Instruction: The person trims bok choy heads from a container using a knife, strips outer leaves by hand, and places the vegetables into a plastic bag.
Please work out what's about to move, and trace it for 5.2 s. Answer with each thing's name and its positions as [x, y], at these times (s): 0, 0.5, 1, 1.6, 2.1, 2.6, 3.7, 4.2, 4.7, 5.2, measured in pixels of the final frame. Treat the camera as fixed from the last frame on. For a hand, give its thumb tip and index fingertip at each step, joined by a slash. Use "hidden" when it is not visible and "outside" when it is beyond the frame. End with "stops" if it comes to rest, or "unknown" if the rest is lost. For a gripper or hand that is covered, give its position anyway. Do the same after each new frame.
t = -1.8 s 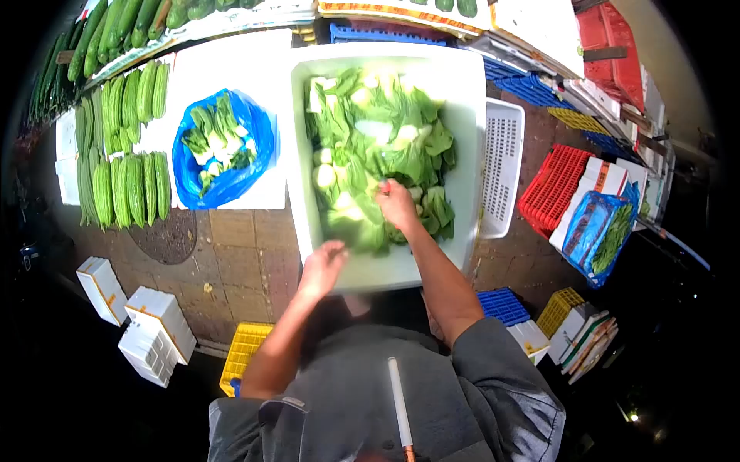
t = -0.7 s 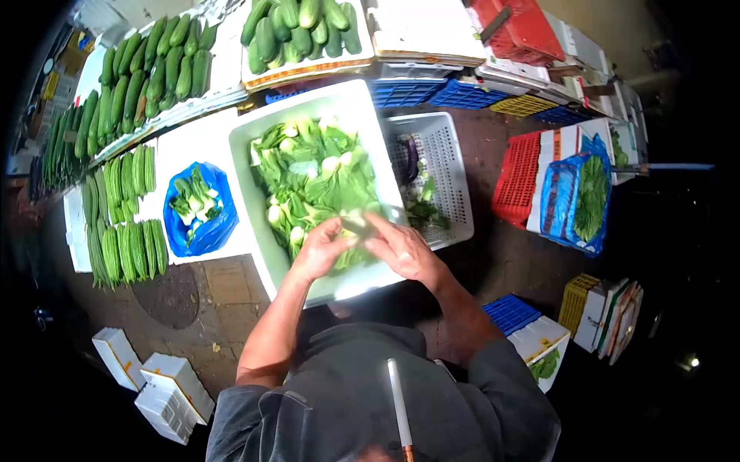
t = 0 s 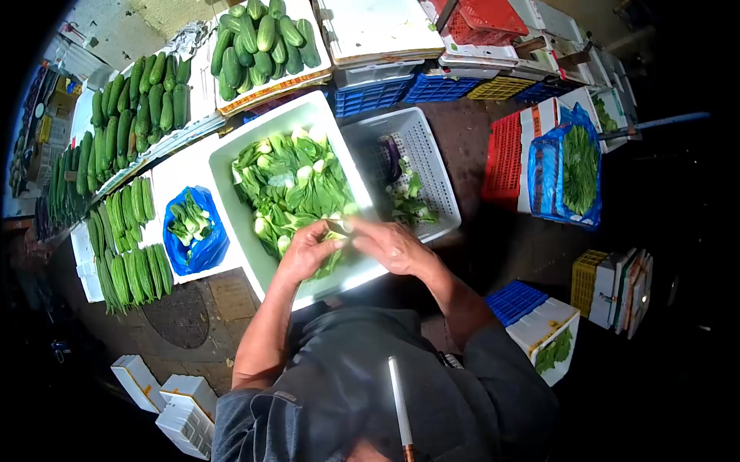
knife with red and black handle: [347, 231] [390, 244] [424, 255] [436, 260] [423, 261] [379, 247] [394, 240] [343, 249] [339, 242] [336, 236]
bok choy head: [333, 244] [361, 249] [393, 241] [424, 256] [425, 229] [364, 207] [202, 228] [189, 247] stops
left hand: [344, 242]/[347, 229] [371, 238]/[373, 234] [401, 215]/[400, 223] [406, 225]/[400, 224] [416, 237]/[425, 222] [360, 233]/[361, 226] [209, 232]/[213, 235] [190, 243]/[189, 252] [226, 259]/[229, 259] [280, 275]/[281, 275]
right hand: [356, 243]/[348, 216] [389, 237]/[380, 224] [405, 227]/[407, 214] [420, 236]/[414, 234] [427, 221]/[416, 226] [370, 229]/[368, 228] [397, 213]/[397, 214] [338, 222]/[344, 221] [332, 224]/[337, 221] [336, 237]/[336, 235]

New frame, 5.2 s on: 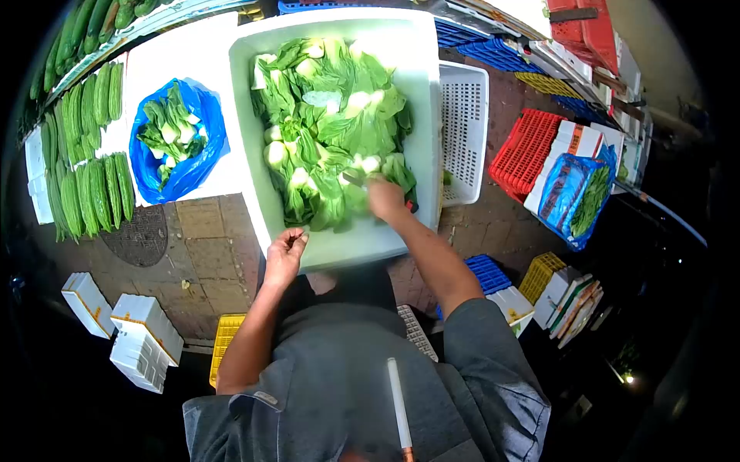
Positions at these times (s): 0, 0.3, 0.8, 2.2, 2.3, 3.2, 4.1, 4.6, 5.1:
knife with red and black handle: [372, 189] [378, 199] hidden [496, 299] [497, 303] [510, 299] [506, 290] [520, 270] [473, 265]
bok choy head: [354, 192] [354, 193] [374, 193] [457, 289] [460, 288] [475, 296] [489, 272] [490, 291] [479, 224]
outer bok choy leaf: hidden hidden hidden hidden hidden hidden [504, 267] [534, 236] hidden
left hand: [305, 236]/[303, 232] [322, 237]/[320, 234] [350, 194]/[367, 195] [477, 311]/[489, 275] [479, 311]/[491, 274] [497, 314]/[508, 286] [516, 281]/[516, 255] [530, 254]/[545, 207] [476, 231]/[477, 239]
right hand: [374, 192]/[372, 188] [377, 204]/[378, 204] [388, 230]/[387, 227] [500, 314]/[502, 271] [502, 318]/[504, 275] [515, 309]/[518, 274] [515, 265]/[514, 238] [513, 275]/[506, 256] [479, 268]/[502, 237]

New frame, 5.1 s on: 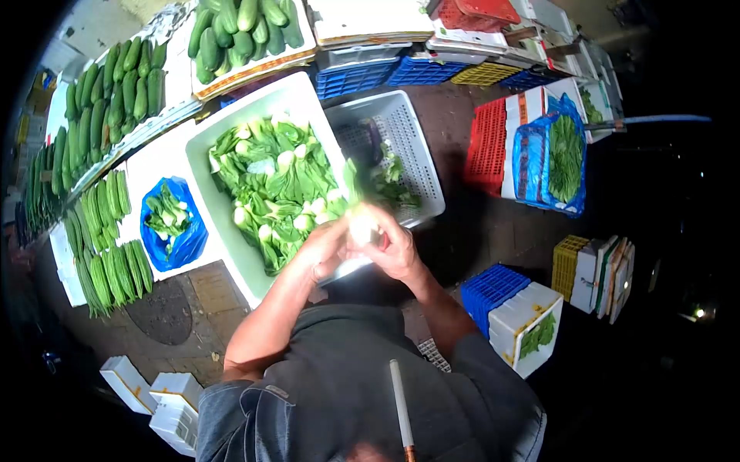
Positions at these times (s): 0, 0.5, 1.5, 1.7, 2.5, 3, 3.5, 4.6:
knife with red and black handle: [375, 246] [318, 252] [210, 191] [200, 184] hidden hidden [159, 195] [172, 213]
blue plastic bag: [173, 224] [173, 224] [173, 224] [176, 222] [175, 215] [166, 216] [150, 225] [141, 231]
bok choy head: [360, 208] [212, 207] [175, 221] [181, 221] [189, 216] hidden hidden hidden
left hand: [349, 212]/[364, 221] [215, 232]/[222, 219] [172, 213]/[166, 208] [179, 213]/[173, 212] [189, 212]/[184, 212] [149, 232]/[147, 234] [129, 254]/[131, 259] [110, 256]/[106, 254]
right hand: [366, 243]/[368, 206] [303, 236]/[308, 239] [183, 218]/[185, 208] [194, 196]/[201, 190] [183, 187]/[188, 182] [168, 183]/[172, 180] [148, 180]/[150, 180] [156, 203]/[162, 202]

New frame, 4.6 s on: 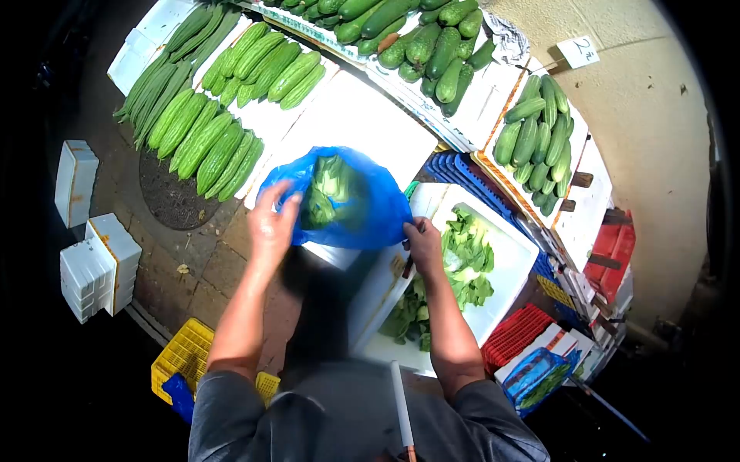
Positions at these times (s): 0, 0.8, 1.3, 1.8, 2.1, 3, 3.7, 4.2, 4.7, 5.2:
knife with red and black handle: [412, 254] [449, 225] stops
blue plastic bag: [338, 200] [344, 200] [335, 199] [339, 194] [340, 195] [339, 185] [332, 186] [330, 180] [331, 190] [327, 195]
left hand: [295, 199]/[288, 183] [296, 184]/[299, 186] [289, 191]/[292, 193] [275, 181]/[282, 185] [273, 183]/[280, 188] [286, 176]/[288, 185] [285, 180]/[283, 191] [274, 174]/[279, 178] [273, 180]/[265, 181] [333, 248]/[328, 242]
right hand: [406, 224]/[405, 224] [458, 202]/[454, 206] [384, 203]/[402, 189] [398, 189]/[392, 185] [405, 191]/[398, 185] [355, 166]/[362, 147] [331, 152]/[331, 149] [343, 131]/[342, 125] [361, 241]/[361, 240] [340, 193]/[344, 180]

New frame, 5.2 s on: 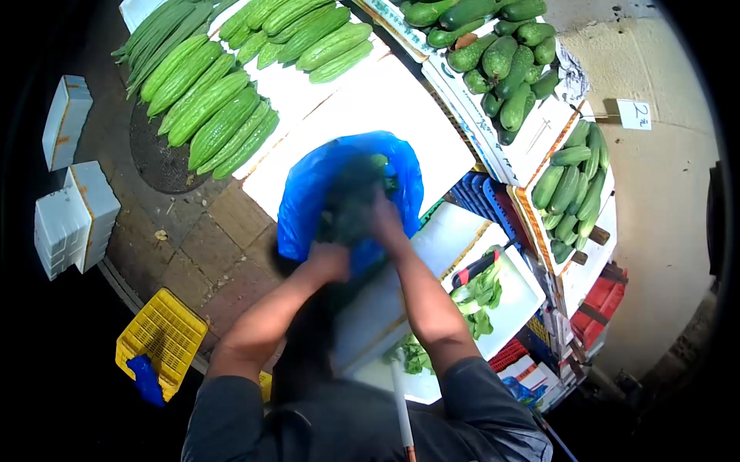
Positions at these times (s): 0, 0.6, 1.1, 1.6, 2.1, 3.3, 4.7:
left hand: [346, 268]/[339, 257] [319, 201]/[314, 193] [322, 229]/[311, 224] [333, 232]/[319, 219] [332, 231]/[325, 229] [332, 224]/[324, 218] [303, 183]/[302, 188]
right hand: [366, 204]/[373, 188] [390, 182]/[391, 170] [324, 211]/[333, 204] [367, 192]/[372, 191] [344, 231]/[346, 220] unknown

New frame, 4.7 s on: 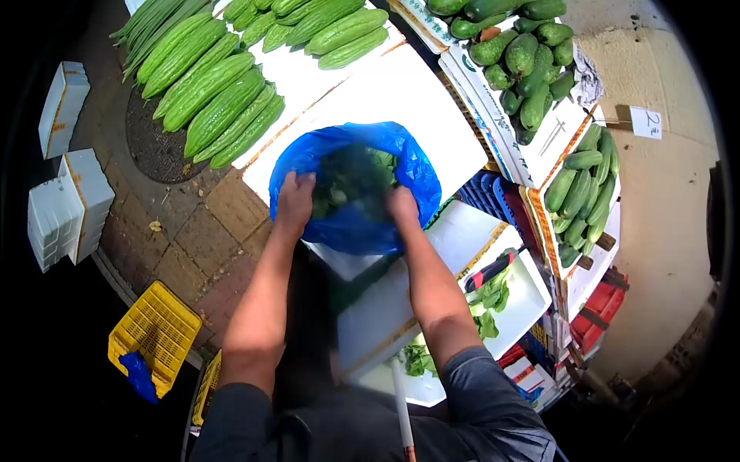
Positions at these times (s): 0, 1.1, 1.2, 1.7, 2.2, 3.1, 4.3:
blue plastic bag: [355, 188] [381, 188] [385, 189] [368, 190] [370, 194] [379, 191] [394, 185]
left hand: [310, 175]/[308, 181] [378, 243]/[370, 235] [383, 251]/[375, 242] [386, 256]/[380, 249] [386, 205]/[366, 197] [359, 183]/[341, 186] [388, 157]/[383, 160]
right hand: [385, 185]/[392, 194] [442, 188]/[445, 178] [448, 192]/[446, 184] [430, 206]/[430, 206] [446, 200]/[442, 198] [368, 203]/[376, 182] [450, 173]/[441, 172]

